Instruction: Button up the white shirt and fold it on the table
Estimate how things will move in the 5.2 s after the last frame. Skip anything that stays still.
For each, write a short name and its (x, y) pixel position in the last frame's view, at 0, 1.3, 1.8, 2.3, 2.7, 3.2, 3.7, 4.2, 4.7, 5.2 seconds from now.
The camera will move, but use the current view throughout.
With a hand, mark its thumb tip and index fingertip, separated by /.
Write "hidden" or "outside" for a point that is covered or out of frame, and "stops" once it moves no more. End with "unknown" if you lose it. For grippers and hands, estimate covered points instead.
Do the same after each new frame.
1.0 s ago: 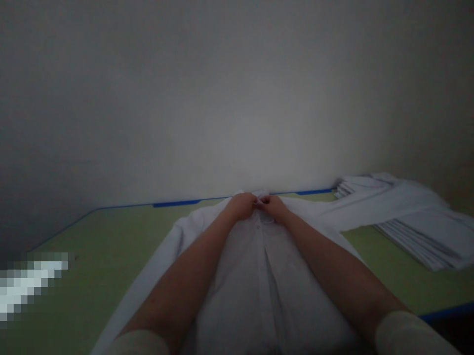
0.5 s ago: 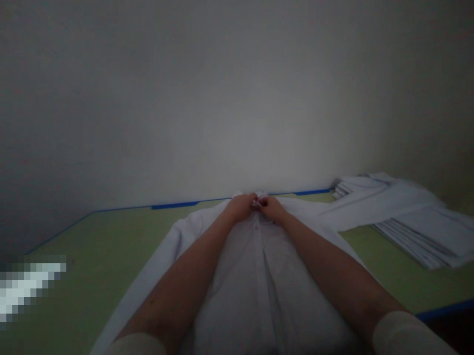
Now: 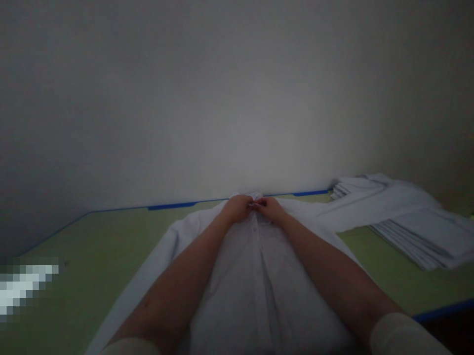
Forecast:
white long-sleeved shirt: (256, 271) (253, 273) (251, 271) (252, 276) stops
left hand: (254, 207)/(252, 205) (247, 205)/(249, 203) (243, 200)/(244, 201) (244, 201)/(243, 196) (241, 223)/(240, 223) (246, 225)/(246, 226) (247, 223)/(248, 225) (249, 223)/(247, 221) (249, 223)/(242, 219) (248, 222)/(240, 219)

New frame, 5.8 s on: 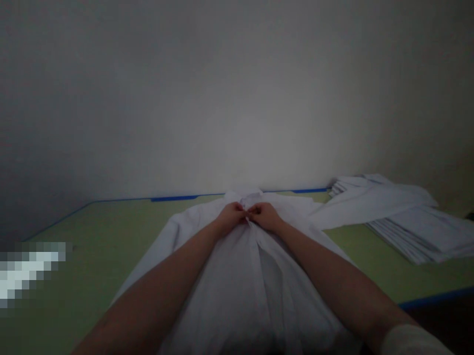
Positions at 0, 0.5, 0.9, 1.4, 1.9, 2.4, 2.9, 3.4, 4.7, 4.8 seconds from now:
left hand: (249, 214)/(243, 212) (247, 217)/(242, 214) (249, 219)/(248, 215) (251, 222)/(248, 220) (253, 244)/(254, 245) (254, 242)/(254, 245) (255, 242)/(254, 242) (255, 240)/(253, 240) (262, 306)/(256, 303) (264, 315)/(259, 318)
right hand: (249, 216)/(249, 215) (254, 216)/(253, 220) (249, 218)/(249, 217) (267, 246)/(267, 242) (263, 237)/(263, 236) (259, 240)/(257, 243) (260, 239)/(260, 248) (258, 242)/(256, 241) (284, 306)/(295, 301) (287, 307)/(298, 308)

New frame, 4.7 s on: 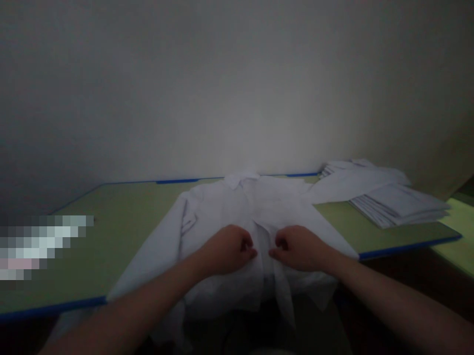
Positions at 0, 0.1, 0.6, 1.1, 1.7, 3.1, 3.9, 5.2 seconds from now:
left hand: (254, 251)/(250, 252) (256, 257)/(252, 261) (257, 254)/(256, 259) (257, 255)/(257, 258) (261, 250)/(256, 256) (240, 202)/(234, 191) (258, 247)/(255, 246) (258, 253)/(254, 247)
right hand: (272, 252)/(281, 250) (274, 253)/(282, 255) (271, 245)/(275, 249) (264, 257)/(265, 263) (262, 256)/(262, 256) (270, 204)/(271, 191) (272, 241)/(281, 244) (264, 258)/(263, 263)

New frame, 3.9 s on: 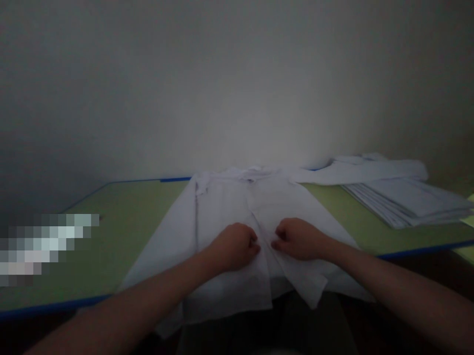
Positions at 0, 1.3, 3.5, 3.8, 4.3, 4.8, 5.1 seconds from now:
white long-sleeved shirt: (254, 225) (256, 231) (256, 243) (255, 235) (251, 227) (253, 223) (254, 224)
left hand: (259, 248)/(257, 247) (259, 256)/(255, 249) (185, 201)/(184, 200) (213, 182)/(209, 185) (214, 172)/(204, 169) (253, 194)/(252, 193) (246, 194)/(245, 195)
right hand: (274, 243)/(284, 245) (265, 261)/(264, 265) (211, 264)/(208, 220) (251, 189)/(246, 192) (252, 187)/(257, 195) (255, 190)/(251, 191) (254, 189)/(255, 196)

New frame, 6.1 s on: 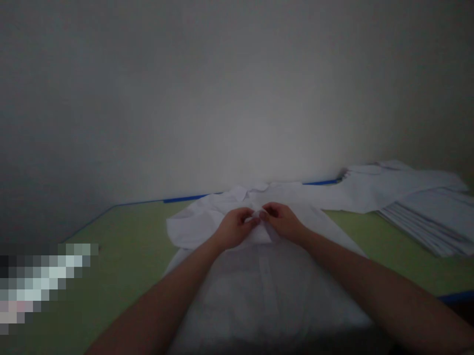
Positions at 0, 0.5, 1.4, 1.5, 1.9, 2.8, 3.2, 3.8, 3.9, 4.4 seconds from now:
left hand: (259, 220)/(259, 219) (260, 215)/(260, 219) (256, 216)/(258, 217) (256, 218)/(259, 219) (257, 221)/(260, 225) (253, 221)/(254, 224) (258, 222)/(256, 226) (259, 227)/(257, 228) (255, 229)/(254, 227) (232, 234)/(230, 225)
right hand: (261, 214)/(264, 216) (254, 226)/(264, 225) (262, 218)/(265, 224) (262, 219)/(266, 224) (263, 224)/(267, 227) (258, 223)/(265, 223) (261, 221)/(265, 226) (262, 229)/(259, 215) (267, 231)/(261, 218) (276, 233)/(278, 226)

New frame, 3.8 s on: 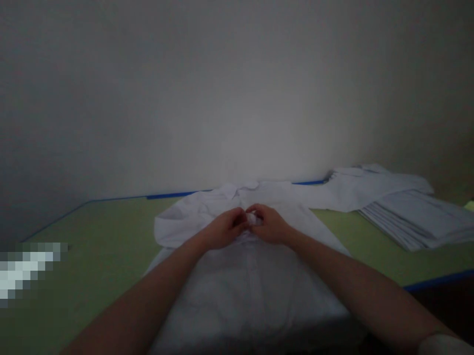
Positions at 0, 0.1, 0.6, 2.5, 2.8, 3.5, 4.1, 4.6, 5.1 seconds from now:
white long-sleeved shirt: (253, 254) (253, 254) (252, 255) hidden (246, 248) (242, 259) (249, 254) stops
left hand: (247, 225)/(246, 226) (244, 227)/(243, 225) (220, 232)/(219, 223) unknown
right hand: (251, 227)/(248, 213) (256, 229)/(250, 216) (264, 230)/(267, 224) unknown

